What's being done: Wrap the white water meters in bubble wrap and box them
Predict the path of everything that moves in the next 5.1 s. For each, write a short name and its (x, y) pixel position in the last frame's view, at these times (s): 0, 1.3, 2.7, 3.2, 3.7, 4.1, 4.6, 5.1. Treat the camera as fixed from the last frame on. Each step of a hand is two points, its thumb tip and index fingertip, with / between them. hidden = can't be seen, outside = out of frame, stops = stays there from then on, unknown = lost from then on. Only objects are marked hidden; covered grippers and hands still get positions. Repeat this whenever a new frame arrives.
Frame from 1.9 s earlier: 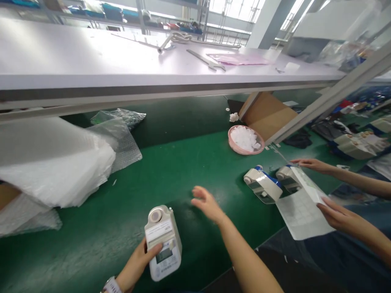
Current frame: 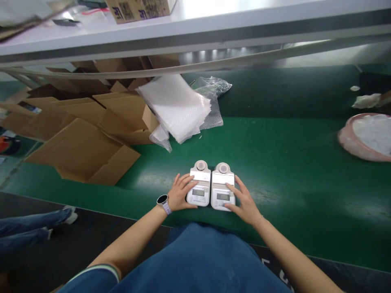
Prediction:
white and blue water meter: (199, 184) (198, 185) (193, 178) (189, 176) (183, 177) (179, 194) (169, 229) (171, 230)
white and blue water meter: (222, 187) (220, 187) (222, 173) stops
bubble wrap bag: (161, 138) (161, 138) (161, 137) (165, 159) (159, 165) (153, 170) (176, 171) hidden
left hand: (196, 209)/(198, 183) (200, 208)/(195, 182) (161, 140)/(154, 136) (139, 180)/(134, 180) unknown
right hand: (226, 204)/(227, 185) (219, 199)/(234, 176) (189, 193)/(201, 174) (184, 190)/(194, 175) (181, 187)/(188, 173) (176, 208)/(185, 189) (166, 237)/(190, 223) (165, 245)/(194, 229)

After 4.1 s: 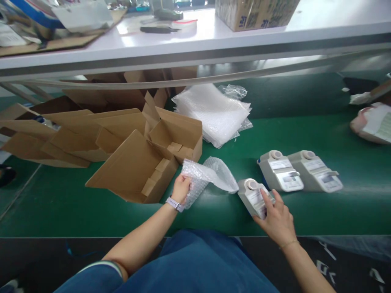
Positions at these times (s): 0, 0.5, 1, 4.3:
white and blue water meter: (255, 198) (272, 235) (283, 234) (195, 169)
bubble wrap bag: (208, 177) (226, 178) hidden (195, 170)
left hand: (196, 177)/(197, 178) (235, 206)/(234, 207) unknown
right hand: (256, 213)/(263, 191) (289, 243)/(290, 224) (299, 251)/(307, 228) (193, 187)/(196, 154)

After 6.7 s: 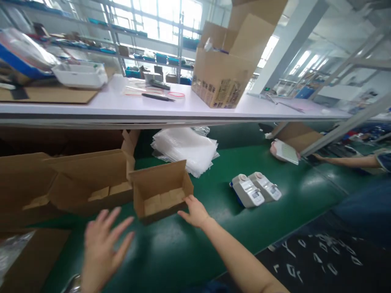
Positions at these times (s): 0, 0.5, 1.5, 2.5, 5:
white and blue water meter: (246, 191) (249, 190) (247, 199) (256, 232) (226, 213)
bubble wrap bag: hidden (198, 147) (208, 149) (241, 192) (230, 214)
open brown cardboard box: (162, 193) (141, 187) stops
right hand: (180, 212)/(182, 199) (251, 199)/(262, 186) (255, 208)/(255, 190) (265, 239)/(264, 220) (236, 211)/(226, 211)

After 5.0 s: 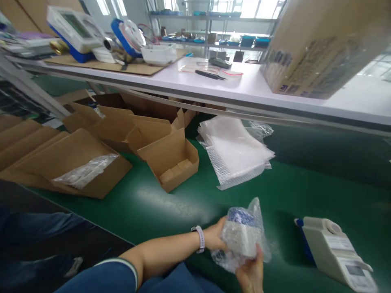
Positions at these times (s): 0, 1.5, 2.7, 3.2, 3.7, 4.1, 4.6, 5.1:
white and blue water meter: (240, 232) (156, 162) (133, 180) (106, 176) (110, 174) (114, 173) (117, 172) (117, 172)
white and blue water meter: (335, 252) (335, 252) (335, 252) (335, 252) (330, 246) (303, 250) (273, 264) (269, 284)
bubble wrap bag: (241, 236) (158, 161) (133, 180) (106, 176) (110, 174) (114, 173) (117, 172) (117, 172)
bubble wrap bag: (235, 159) (235, 159) (235, 159) (235, 159) (235, 159) (228, 168) (228, 189) (235, 200)
open brown cardboard box: (171, 160) (157, 163) (126, 171) (100, 162) (149, 178) stops
left hand: (233, 258)/(235, 216) (177, 186)/(179, 168) (122, 187)/(115, 173) (130, 185)/(134, 180) (210, 197)/(216, 186) (234, 192)/(231, 183) (234, 218)/(229, 221) (249, 237)/(249, 223)
right hand: (255, 240)/(242, 231) (167, 165)/(155, 158) (148, 166)/(143, 173) (116, 186)/(125, 168) (326, 252)/outside (324, 272)/(348, 259) (300, 283)/(308, 265) outside

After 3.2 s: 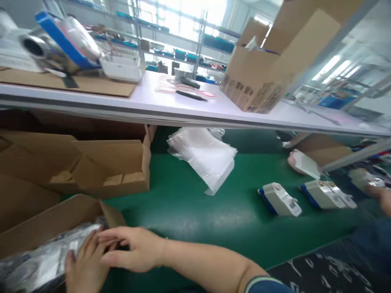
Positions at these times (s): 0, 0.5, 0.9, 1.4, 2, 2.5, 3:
white and blue water meter: (52, 259) (60, 252) (67, 246) (74, 240) stops
white and blue water meter: (280, 199) (283, 198) (275, 208) (266, 228) (270, 245) (280, 246) hidden
bubble wrap bag: (52, 259) (60, 252) (67, 246) (74, 240) stops
bubble wrap bag: (212, 167) (212, 167) (210, 172) (218, 192) (229, 198) (231, 207) (254, 202)
open brown cardboard box: (58, 244) (155, 223) stops
left hand: (109, 246)/(111, 235) (216, 207)/(217, 195) (220, 191)/(214, 185) (229, 213)/(225, 217) (244, 222)/(240, 211) (243, 217)/(242, 216) (268, 211)/(266, 214)
right hand: (113, 262)/(112, 228) (283, 204)/(306, 196) (285, 217)/(291, 202) (281, 232)/(277, 218) (291, 246)/(285, 237) (304, 251)/(293, 242) unknown

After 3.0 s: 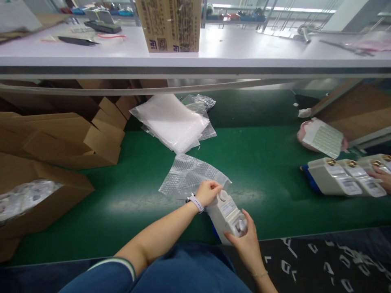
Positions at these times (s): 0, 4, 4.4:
white and blue water meter: hidden (77, 187) (38, 150)
bubble wrap bag: (192, 177) (74, 194) (56, 157)
left hand: (221, 189)/(221, 192) (101, 200)/(103, 191) (91, 176)/(79, 159)

